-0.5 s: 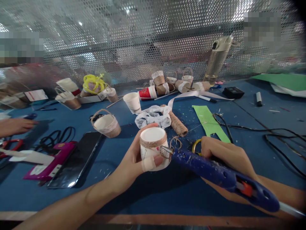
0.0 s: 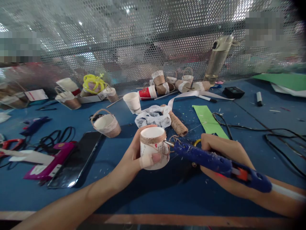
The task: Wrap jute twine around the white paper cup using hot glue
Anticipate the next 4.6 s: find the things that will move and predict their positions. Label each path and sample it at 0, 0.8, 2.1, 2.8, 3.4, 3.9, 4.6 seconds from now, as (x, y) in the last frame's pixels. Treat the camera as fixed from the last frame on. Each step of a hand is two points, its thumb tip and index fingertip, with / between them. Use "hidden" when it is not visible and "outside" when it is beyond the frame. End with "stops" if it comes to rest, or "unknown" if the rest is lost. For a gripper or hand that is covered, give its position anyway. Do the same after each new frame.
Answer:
white paper cup with twine band: (154, 148) (159, 148) (163, 155) (166, 158) (163, 158) (164, 161) (162, 171)
blue hot glue gun: (218, 164) (206, 157) (206, 142) (206, 143) (205, 139) (204, 141) (197, 137)
jute twine strand: (171, 144) (173, 148) (178, 145) (180, 145) (178, 143) (179, 146) (180, 147)
left hand: (161, 154)/(156, 129) (169, 155)/(158, 134) (174, 165)/(162, 145) (176, 171)/(164, 147) (173, 167)/(164, 135) (172, 170)/(166, 138) (166, 190)/(168, 143)
right hand: (203, 161)/(216, 163) (180, 172)/(185, 155) (182, 152)/(188, 150) (182, 155)/(190, 149) (181, 149)/(189, 147) (181, 153)/(191, 147) (179, 151)/(185, 143)

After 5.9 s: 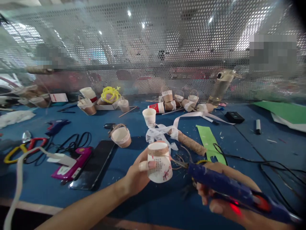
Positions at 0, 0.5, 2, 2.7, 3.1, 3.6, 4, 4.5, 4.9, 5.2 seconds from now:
white paper cup with twine band: (159, 162) (159, 157) (164, 158) (164, 158) (163, 160) (163, 160) (163, 158) (166, 160) stops
blue hot glue gun: (229, 188) hidden (212, 179) (212, 180) (211, 182) (212, 178) (216, 169) (201, 166) (199, 165) (204, 161)
jute twine strand: (179, 161) (179, 161) (179, 161) (179, 161) (179, 161) (179, 161) (179, 161) (179, 168) (180, 168) (182, 165)
left hand: (154, 165)/(165, 147) (155, 154)/(163, 139) (164, 161)/(162, 142) (165, 162)/(164, 143) (167, 163)/(165, 144) (164, 162)/(165, 145) (165, 160)/(165, 146) (173, 165)/(165, 147) stops

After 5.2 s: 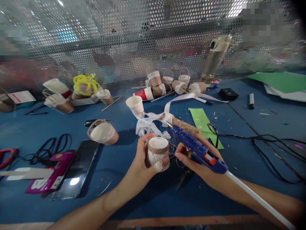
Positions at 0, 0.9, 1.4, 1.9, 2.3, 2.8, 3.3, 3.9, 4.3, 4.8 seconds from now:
white paper cup with twine band: (158, 154) (163, 161) (163, 162) (161, 161) (162, 161) (157, 156) (152, 152) stops
blue hot glue gun: (198, 149) (194, 143) (193, 143) (193, 142) (194, 143) (195, 143) (201, 152) (204, 163) (204, 162) (203, 165)
jute twine strand: (175, 154) (177, 152) (177, 152) (176, 152) (177, 153) (174, 155) (170, 147) stops
left hand: (167, 160)/(155, 139) (169, 166)/(161, 146) (169, 168)/(164, 142) (167, 164)/(161, 142) (167, 167)/(164, 141) (157, 156)/(160, 139) (150, 151)/(157, 137) (151, 151)/(154, 137) (150, 151)/(153, 136) (156, 155)/(153, 137)
right hand: (179, 156)/(184, 152) (177, 153)/(182, 155) (176, 154)/(183, 151) (177, 152)/(182, 153) (176, 155)/(182, 153) (177, 153)/(183, 150) (184, 154)/(192, 157) (192, 165)/(202, 165) stops

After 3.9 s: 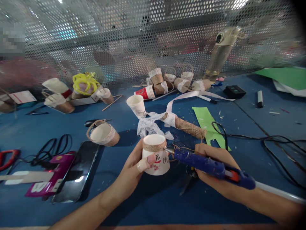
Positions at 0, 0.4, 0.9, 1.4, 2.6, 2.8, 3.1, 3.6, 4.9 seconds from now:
white paper cup with twine band: (155, 155) (155, 154) (155, 154) (154, 155) (163, 159) (163, 160) (164, 163) (166, 165) (166, 166)
blue hot glue gun: (211, 167) (211, 166) (210, 169) (209, 160) (206, 154) (208, 147) (204, 144) (201, 143) (201, 146)
jute twine strand: (174, 149) (174, 149) (174, 149) (174, 149) (180, 154) stops
left hand: (153, 154)/(156, 139) (152, 154)/(155, 138) (159, 159)/(155, 139) (156, 157)/(158, 140) (168, 162)/(161, 142) (167, 162)/(161, 143) (167, 164)/(164, 145) (169, 167)/(166, 147) (167, 168)/(166, 146)
right hand: (197, 168)/(209, 170) (197, 166)/(212, 168) (196, 169)/(211, 170) (198, 166)/(209, 167) (184, 160)/(187, 155) (184, 157)/(189, 157) (183, 155)/(187, 158) (183, 156)/(187, 158) (182, 158)/(188, 157)

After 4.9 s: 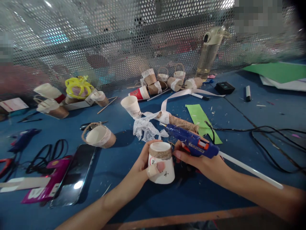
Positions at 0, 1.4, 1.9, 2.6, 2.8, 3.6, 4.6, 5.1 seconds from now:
white paper cup with twine band: (161, 162) (148, 155) stops
blue hot glue gun: (192, 141) (203, 156) (205, 163) (204, 163) (205, 165) (202, 161) (202, 158) (206, 147)
left hand: (162, 164)/(160, 144) (145, 158)/(152, 138) (149, 158)/(152, 136) (152, 158)/(153, 137) (153, 159)/(155, 138) (153, 155)/(153, 137) (145, 151)/(154, 140) (147, 152)/(155, 140)
right hand: (175, 153)/(181, 152) (185, 157)/(194, 162) (190, 164)/(202, 164) (191, 164)/(203, 164) (190, 166)/(204, 165) (190, 164)/(202, 164) (192, 162)/(203, 163) (189, 151)/(192, 148)

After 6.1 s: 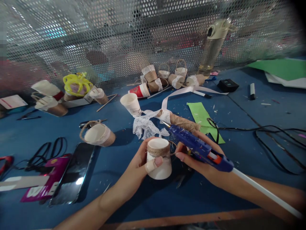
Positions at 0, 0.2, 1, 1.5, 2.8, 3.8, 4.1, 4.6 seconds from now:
white paper cup with twine band: (159, 158) (160, 159) (162, 162) (162, 162) (155, 158) (147, 154) stops
blue hot glue gun: (200, 148) (197, 144) (195, 142) (195, 144) (197, 145) (205, 159) stops
jute twine strand: (174, 150) (175, 150) (176, 150) (175, 150) (172, 150) (168, 156) stops
left hand: (160, 156)/(159, 140) (161, 157)/(160, 141) (161, 161)/(162, 143) (164, 168)/(163, 143) (155, 161)/(155, 138) (143, 152)/(149, 132) stops
right hand: (179, 156)/(182, 150) (177, 154)/(182, 151) (176, 159)/(183, 151) (176, 159)/(183, 150) (179, 157)/(183, 148) (184, 165)/(195, 167) (188, 164)/(200, 166) (190, 163)/(200, 165)

